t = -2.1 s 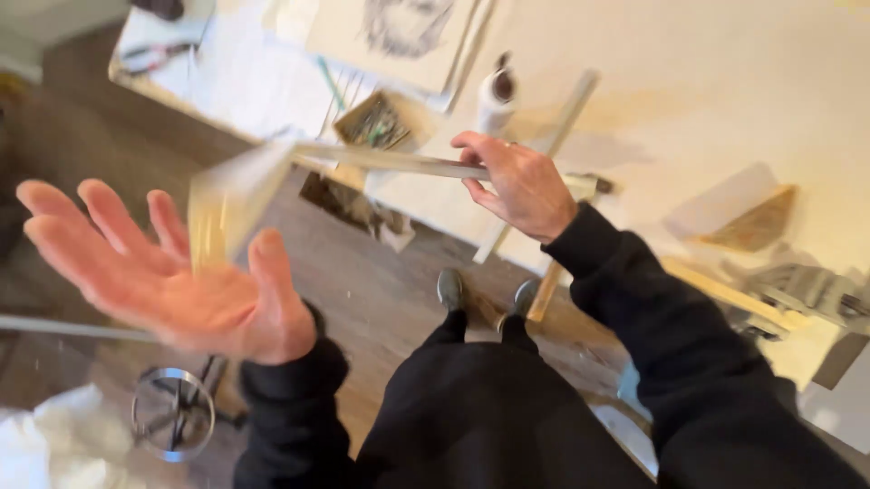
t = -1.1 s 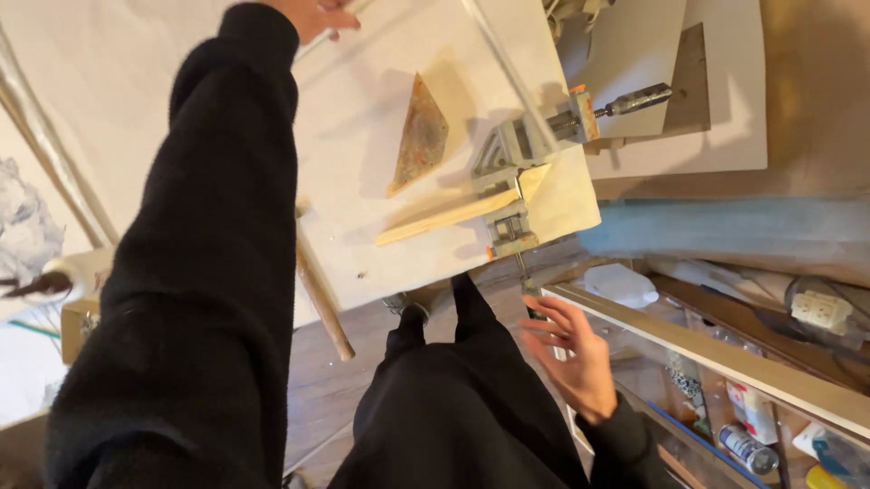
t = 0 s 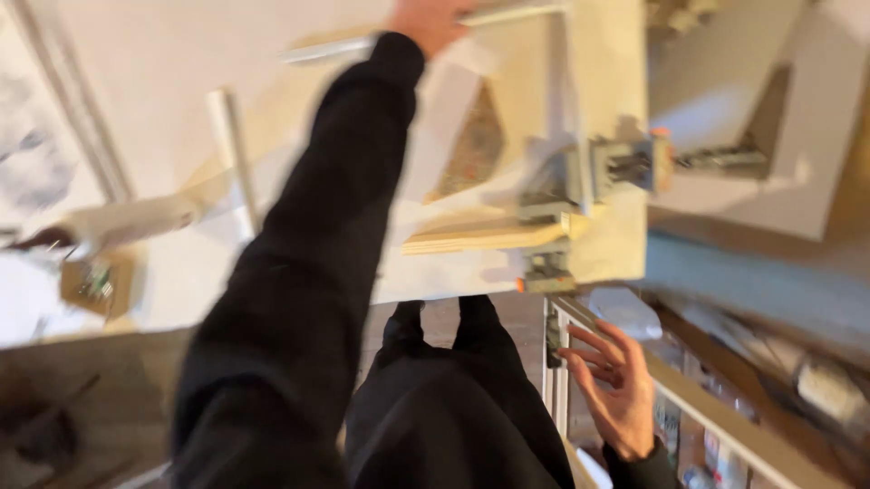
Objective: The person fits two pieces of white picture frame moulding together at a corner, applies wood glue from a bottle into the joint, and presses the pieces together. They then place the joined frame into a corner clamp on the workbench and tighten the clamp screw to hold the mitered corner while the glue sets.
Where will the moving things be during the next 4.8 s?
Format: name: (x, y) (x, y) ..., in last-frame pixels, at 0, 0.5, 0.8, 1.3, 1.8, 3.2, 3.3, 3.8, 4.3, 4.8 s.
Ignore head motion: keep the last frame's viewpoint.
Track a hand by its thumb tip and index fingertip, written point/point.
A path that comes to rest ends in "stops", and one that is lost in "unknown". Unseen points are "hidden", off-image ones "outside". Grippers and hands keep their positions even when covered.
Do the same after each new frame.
white L-shaped frame moulding: (530, 11) (549, 36) stops
white L-shaped frame moulding: (235, 163) (235, 163) (240, 203) (225, 382) outside outside outside outside outside outside
white glue bottle with brown nozzle: (120, 223) (120, 223) (120, 223) (163, 203) (89, 228) (91, 257) (88, 254) (90, 257) (89, 262) (142, 232)
left hand: (468, 28)/(470, 7) (271, 220)/(239, 209) (269, 211)/(233, 195) (307, 300)/(290, 280) (165, 386)/(155, 384) (123, 437)/(125, 452) (125, 437)/(127, 453) (130, 432)/(131, 450) (130, 432)/(131, 448) (178, 394)/(175, 409)
right hand: (573, 362)/(595, 322) (430, 250)/(424, 238) (194, 220)/(165, 269) (183, 180)/(161, 196) (67, 227)/(75, 177) (72, 277)/(102, 180) (68, 277)/(98, 177) (65, 278)/(98, 180) (59, 280)/(87, 178) (127, 218)/(129, 167)

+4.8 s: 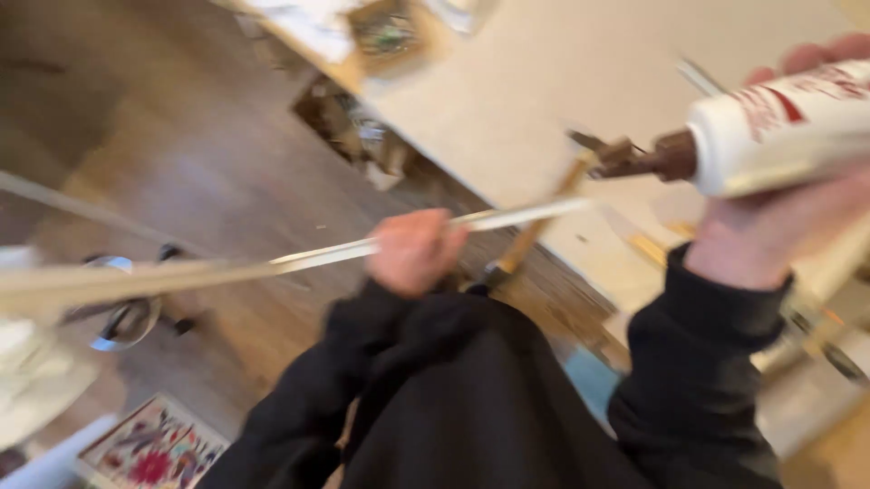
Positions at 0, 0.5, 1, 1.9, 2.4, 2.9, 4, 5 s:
white L-shaped frame moulding: (319, 257) (481, 253) (495, 254) (497, 250) (491, 255) (382, 262) (457, 214) (478, 204)
white glue bottle with brown nozzle: (775, 132) (595, 75) (590, 78) (612, 78) (617, 69) outside outside outside
left hand: (469, 227)/(442, 235) (585, 266)/(575, 260) (585, 268)/(583, 269) (580, 263)/(583, 264) (592, 267)/(588, 266) (494, 238)/(465, 247) (566, 175)/(553, 168) (426, 260)/(370, 223)
right hand: outside/(854, 92) (734, 61)/(643, 1) (671, 57)/outside (686, 40)/outside (761, 34)/outside (834, 19)/outside (577, 177)/(549, 124) (579, 163)/(561, 123)

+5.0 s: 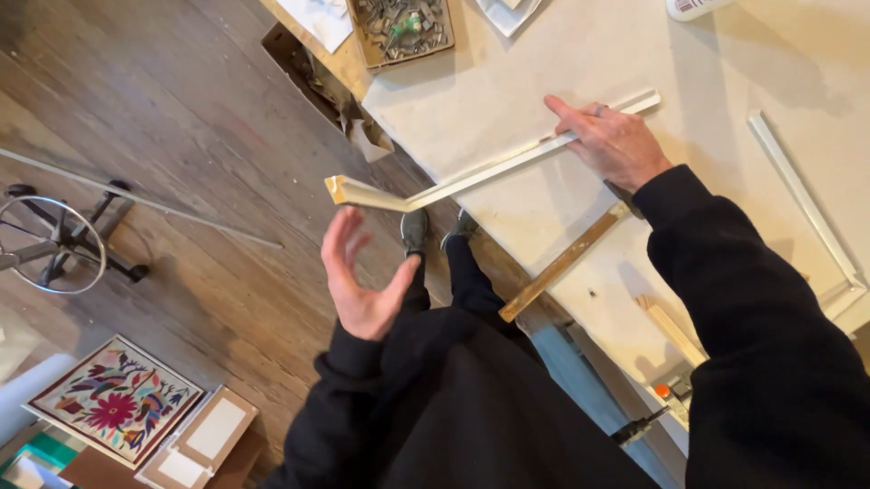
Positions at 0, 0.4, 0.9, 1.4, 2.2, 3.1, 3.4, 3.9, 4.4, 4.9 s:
white L-shaped frame moulding: (455, 183) (454, 184) (487, 172) (481, 169) (481, 169) (476, 168) stops
left hand: (415, 258)/(349, 217) (414, 227)/(401, 201) (445, 231)/(437, 192) (444, 233)/(436, 194) (440, 233)/(433, 194) (441, 233)/(432, 195) stops
right hand: (565, 142)/(551, 98) (566, 135)/(549, 92) (495, 256)/(491, 220) (490, 246)/(470, 217) (492, 258)/(467, 236) (482, 249)/(456, 227) (481, 246)/(459, 225) (488, 237)/(464, 217) (479, 251)/(456, 228) (483, 260)/(454, 246)

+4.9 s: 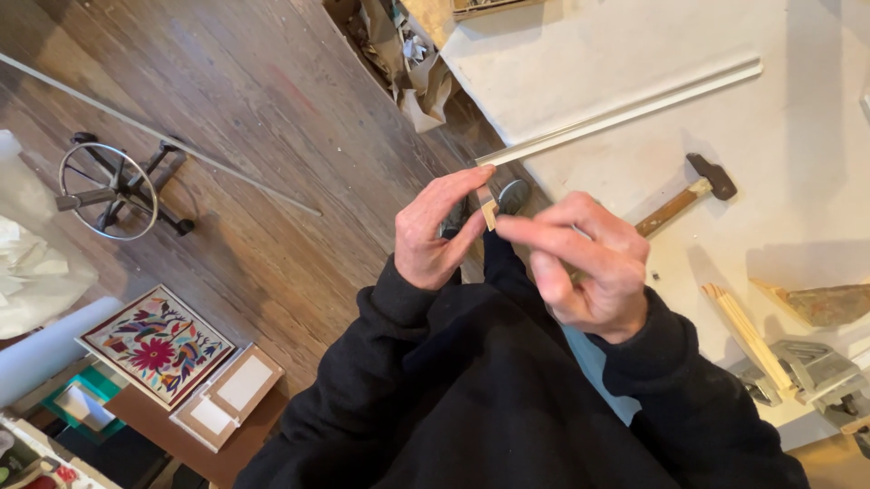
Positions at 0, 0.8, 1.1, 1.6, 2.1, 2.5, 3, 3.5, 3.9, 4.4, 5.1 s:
white L-shaped frame moulding: (537, 144) (540, 146) (537, 144) (545, 147) (485, 161) (381, 235) (369, 237) (370, 240) (365, 242) stops
left hand: (485, 214)/(483, 170) (490, 208)/(483, 169) (487, 205)/(481, 167) (599, 218)/(604, 176) (594, 154)/(624, 106) (493, 230)/(513, 187) (480, 239)/(500, 192) stops
right hand: (537, 240)/(508, 221) (621, 154)/(639, 96) (640, 125)/(641, 67) (656, 125)/(644, 85) (643, 170)/(655, 122) (795, 231)/(779, 193) (774, 232)/(749, 198) (799, 225)/(764, 190) (797, 220)/(759, 188) (810, 219)/(766, 189) (794, 216)/(758, 189)

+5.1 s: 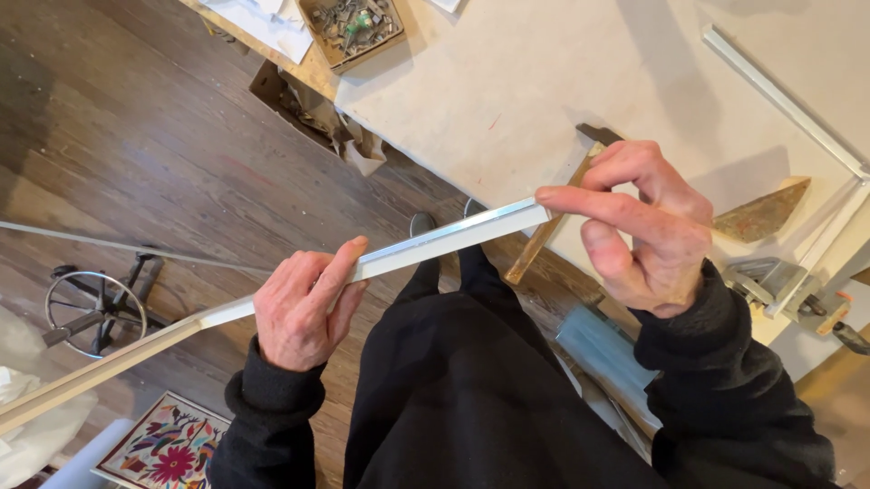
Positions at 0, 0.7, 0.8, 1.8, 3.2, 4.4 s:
white L-shaped frame moulding: (231, 311) (234, 310) (233, 308) (235, 307) (252, 310) (240, 318)
left hand: (364, 282)/(359, 239) (365, 282)/(360, 239) (365, 281)/(360, 239) (363, 280)/(359, 238) (350, 275)/(356, 238) (338, 286)/(348, 254)
right hand: (592, 213)/(561, 193) (583, 217)/(552, 198) (587, 217)/(555, 198) (623, 261)/(582, 207) (505, 242)/(479, 220) (506, 268)/(521, 247)

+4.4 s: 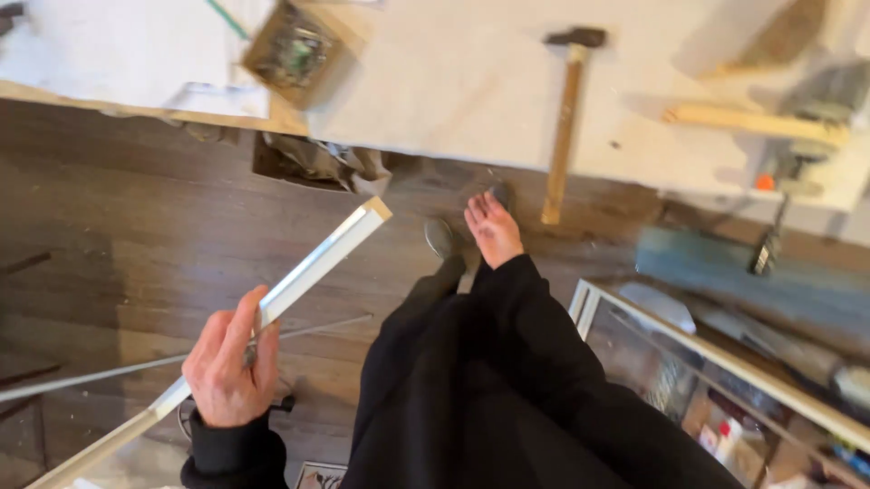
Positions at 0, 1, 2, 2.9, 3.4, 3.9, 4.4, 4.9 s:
white L-shaped frame moulding: (173, 395) (352, 335) (302, 295) (603, 137) (614, 123) (610, 118) (620, 110) (638, 106)
hammer with wooden handle: (565, 122) (547, 121) (469, 72) stops
left hand: (271, 325)/(260, 292) (435, 258)/(438, 223) (399, 239)/(403, 201) (723, 154)/(718, 139) (693, 144)/(679, 138) (683, 142)/(677, 136) (699, 157)/(686, 134) (698, 159)/(698, 129)
right hand: (482, 226)/(488, 199) (501, 206)/(520, 196) (544, 137)/(554, 120) (841, 207)/outside (802, 147)/(823, 120) (791, 154)/(807, 126) outside outside

